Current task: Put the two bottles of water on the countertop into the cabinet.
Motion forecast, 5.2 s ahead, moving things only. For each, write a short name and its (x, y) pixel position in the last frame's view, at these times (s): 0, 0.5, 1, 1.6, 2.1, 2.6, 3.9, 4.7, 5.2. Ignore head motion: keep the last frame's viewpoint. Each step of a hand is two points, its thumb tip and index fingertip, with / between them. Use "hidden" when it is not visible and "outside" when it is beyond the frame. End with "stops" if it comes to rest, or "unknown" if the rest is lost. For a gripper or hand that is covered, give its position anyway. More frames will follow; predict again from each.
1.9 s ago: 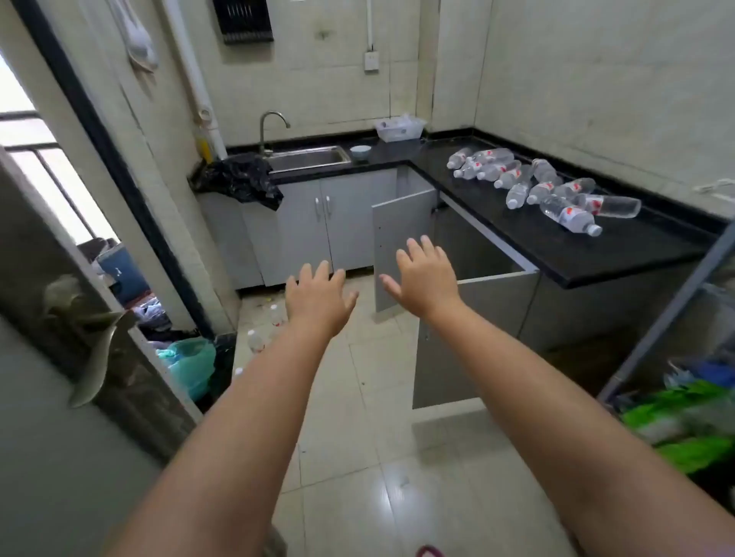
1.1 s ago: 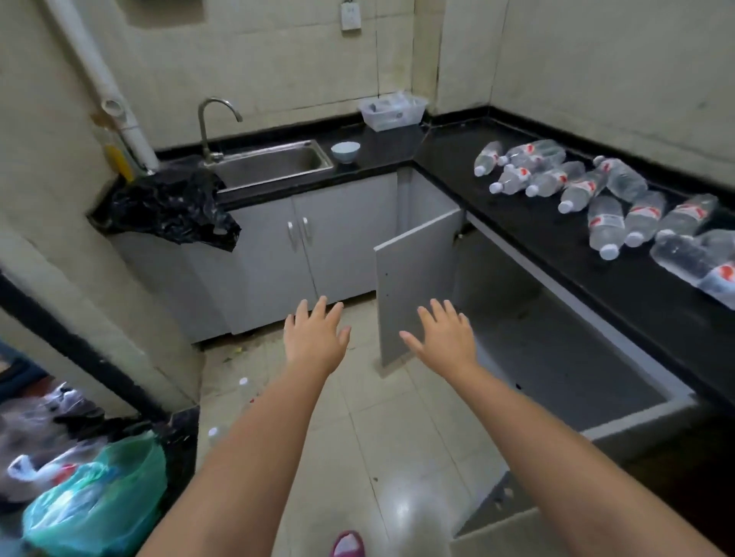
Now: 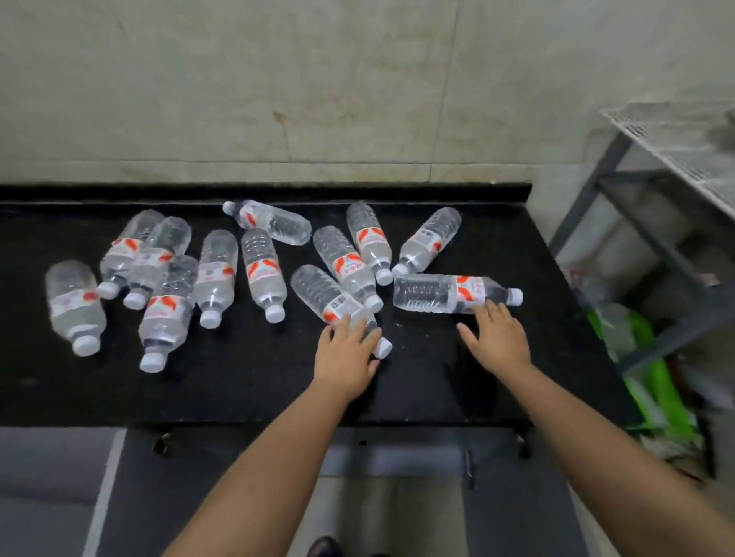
clear water bottle with red-white label: (331, 303) (334, 302) (346, 292) (314, 470) outside (364, 507) (375, 484) (405, 472) (436, 447)
clear water bottle with red-white label: (454, 294) (451, 296) (454, 294) (444, 403) outside (404, 500) (423, 451) (440, 441) (445, 440)
left hand: (379, 353)/(379, 321) (349, 375)/(359, 359) (363, 365)/(371, 342) (297, 427)/(274, 408) outside (359, 493)/(350, 480) (381, 447)/(371, 421) (408, 427)/(404, 406) (439, 407)/(436, 396)
right hand: (460, 324)/(478, 304) (503, 295)/(516, 285) (507, 286)/(512, 289) (466, 423)/(458, 406) outside (415, 511)/(410, 500) (434, 429)/(432, 417) (455, 416)/(454, 400) (451, 416)/(455, 395)

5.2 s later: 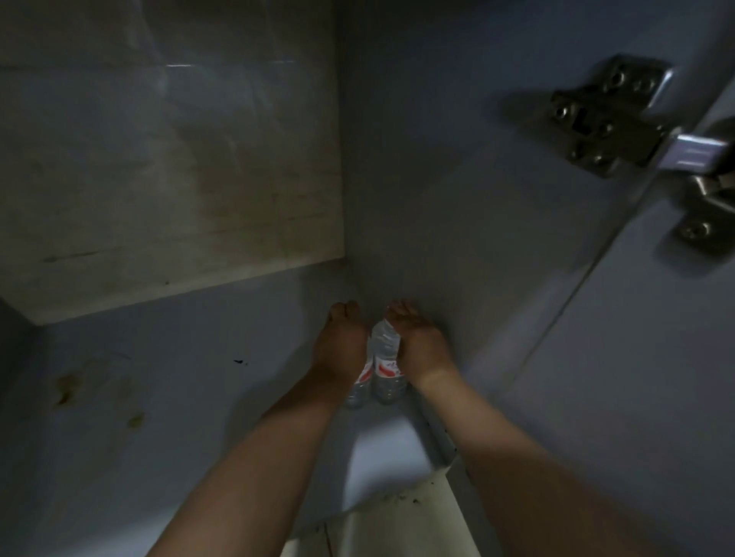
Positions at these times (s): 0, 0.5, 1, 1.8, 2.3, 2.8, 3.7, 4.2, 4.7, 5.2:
clear water bottle with red-white label: (361, 379) (360, 380) (347, 350) stops
clear water bottle with red-white label: (387, 363) (389, 362) (395, 345) stops
clear water bottle with red-white label: hidden hidden hidden hidden hidden outside hidden hidden outside (173, 547)
clear water bottle with red-white label: outside outside outside outside outside outside hidden hidden outside (282, 478)
left hand: (362, 329)/(352, 312) (372, 330)/(355, 305) (299, 390)/(301, 353) unknown
right hand: (389, 337)/(386, 295) (388, 340)/(387, 293) (383, 346)/(392, 335) unknown

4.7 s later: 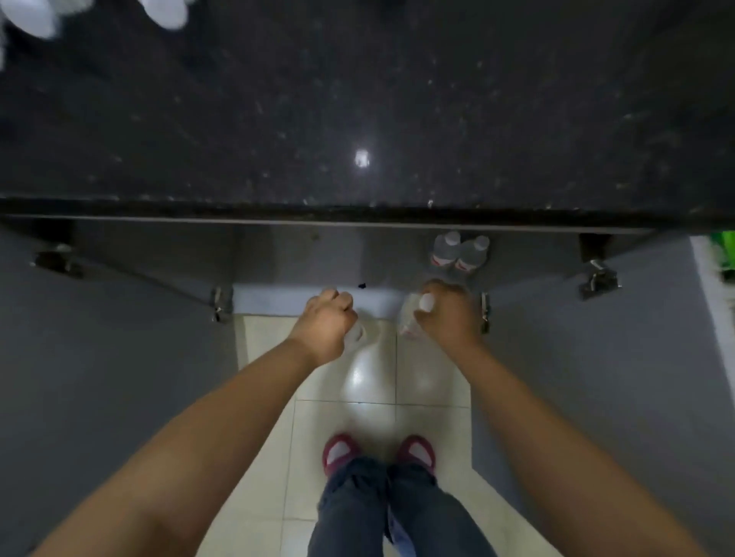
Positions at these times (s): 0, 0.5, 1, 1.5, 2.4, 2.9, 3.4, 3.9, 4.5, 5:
clear water bottle with red-white label: (354, 334) (353, 305) (357, 304) (353, 304) (351, 301) (382, 267) (394, 259) (394, 248) stops
clear water bottle with red-white label: (413, 318) (399, 299) (399, 295) (412, 262) (414, 260) (414, 259) (414, 260) (411, 253) stops
left hand: (333, 325)/(344, 315) (340, 303)/(353, 299) (364, 287)/(352, 277) (360, 282)/(348, 277) (354, 287)/(346, 270) (387, 251)/(381, 238) (405, 240)/(399, 226) (388, 252)/(387, 231) (315, 365)/(305, 322) outside
right hand: (422, 310)/(425, 295) (402, 285)/(405, 280) (397, 277)/(405, 266) (414, 245)/(422, 236) (426, 250)/(421, 224) (422, 252)/(422, 222) (421, 253)/(422, 222) (415, 253)/(420, 226) (392, 400)/(403, 361) (354, 282)/(379, 210)

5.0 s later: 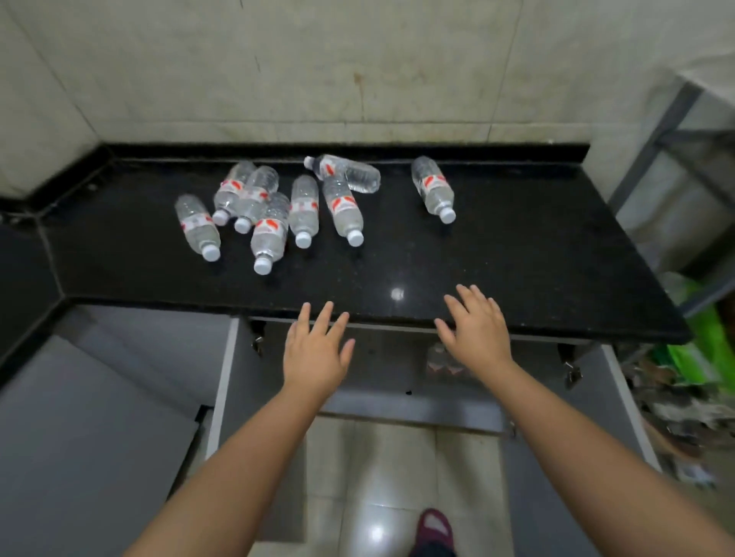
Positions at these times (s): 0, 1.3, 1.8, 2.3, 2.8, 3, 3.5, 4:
clear water bottle with red-white label: (342, 207) (347, 223) (328, 313) (366, 450) (382, 402) (378, 403) (373, 396) (373, 397)
clear water bottle with red-white label: (433, 187) (438, 207) (454, 306) (449, 465) (424, 397) (416, 400) (409, 401) (409, 401)
left hand: (352, 333)/(344, 304) (343, 263)/(332, 252) (316, 326)/(305, 317) (369, 418)/(361, 407) (377, 399)/(374, 393) (376, 395)/(373, 392) (370, 379)/(367, 372) (376, 378)/(363, 375)
right hand: (443, 347)/(452, 320) (448, 260)/(450, 251) (480, 318)/(480, 312) (450, 434)/(452, 422) (428, 393)/(433, 386) (418, 388)/(424, 385) (407, 384)/(414, 381) (405, 382)/(414, 377)

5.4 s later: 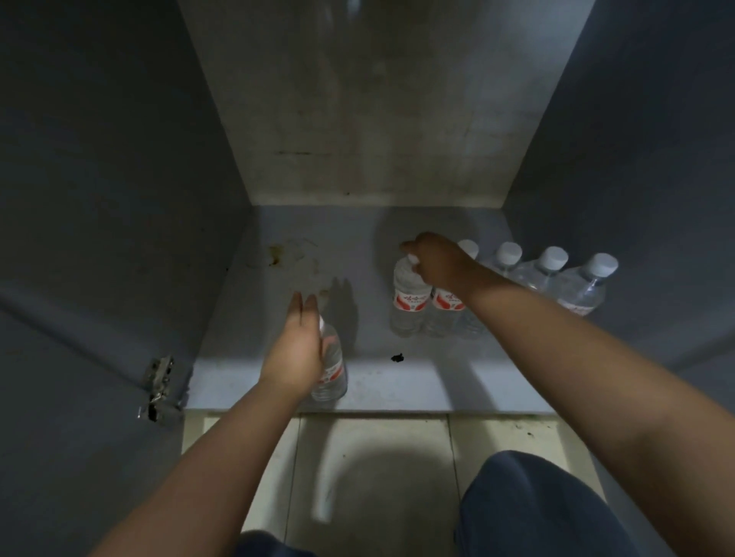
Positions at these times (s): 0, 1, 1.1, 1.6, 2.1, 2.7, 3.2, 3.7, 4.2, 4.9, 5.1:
clear water bottle with red-white label: (328, 365) (378, 300) (377, 299) (376, 298) (374, 286) stops
clear water bottle with red-white label: (410, 295) (413, 291) (412, 290) (413, 291) (412, 269) stops
left hand: (332, 331)/(311, 288) (387, 258)/(380, 232) (386, 260)/(380, 235) (392, 263)/(380, 233) (349, 350)/(341, 313) unknown
right hand: (413, 264)/(402, 245) (429, 270)/(411, 233) (429, 273)/(411, 235) (430, 283)/(413, 235) (420, 393)/(426, 324) unknown

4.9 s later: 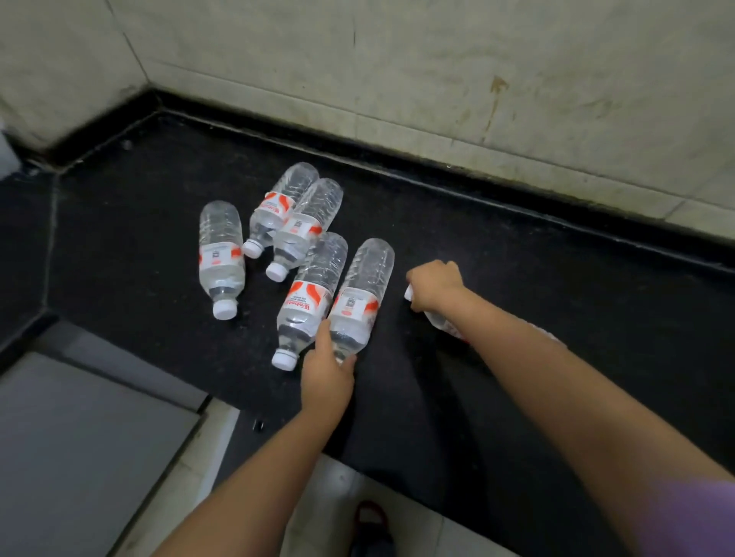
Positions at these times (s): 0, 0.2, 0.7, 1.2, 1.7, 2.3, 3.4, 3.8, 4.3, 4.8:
clear water bottle with red-white label: (359, 299) (361, 307) outside outside (366, 501) (363, 454) (364, 453) (363, 453) (360, 450) (383, 417)
clear water bottle with red-white label: (450, 324) (499, 338) outside outside (421, 542) (405, 483) (398, 438) stops
left hand: (348, 356)/(323, 316) (342, 361)/(329, 319) outside outside (366, 509)/(359, 490) (365, 450)/(362, 425) (367, 443)/(362, 417) (363, 444)/(363, 418) (362, 445)/(361, 435) (387, 410)/(385, 400)
right hand: (416, 300)/(413, 287) (424, 306)/(419, 292) outside outside (429, 541)/(426, 522) (409, 465)/(411, 452) (402, 421)/(407, 412) (406, 420)/(409, 410) (409, 425)/(406, 403) (410, 428)/(406, 402)

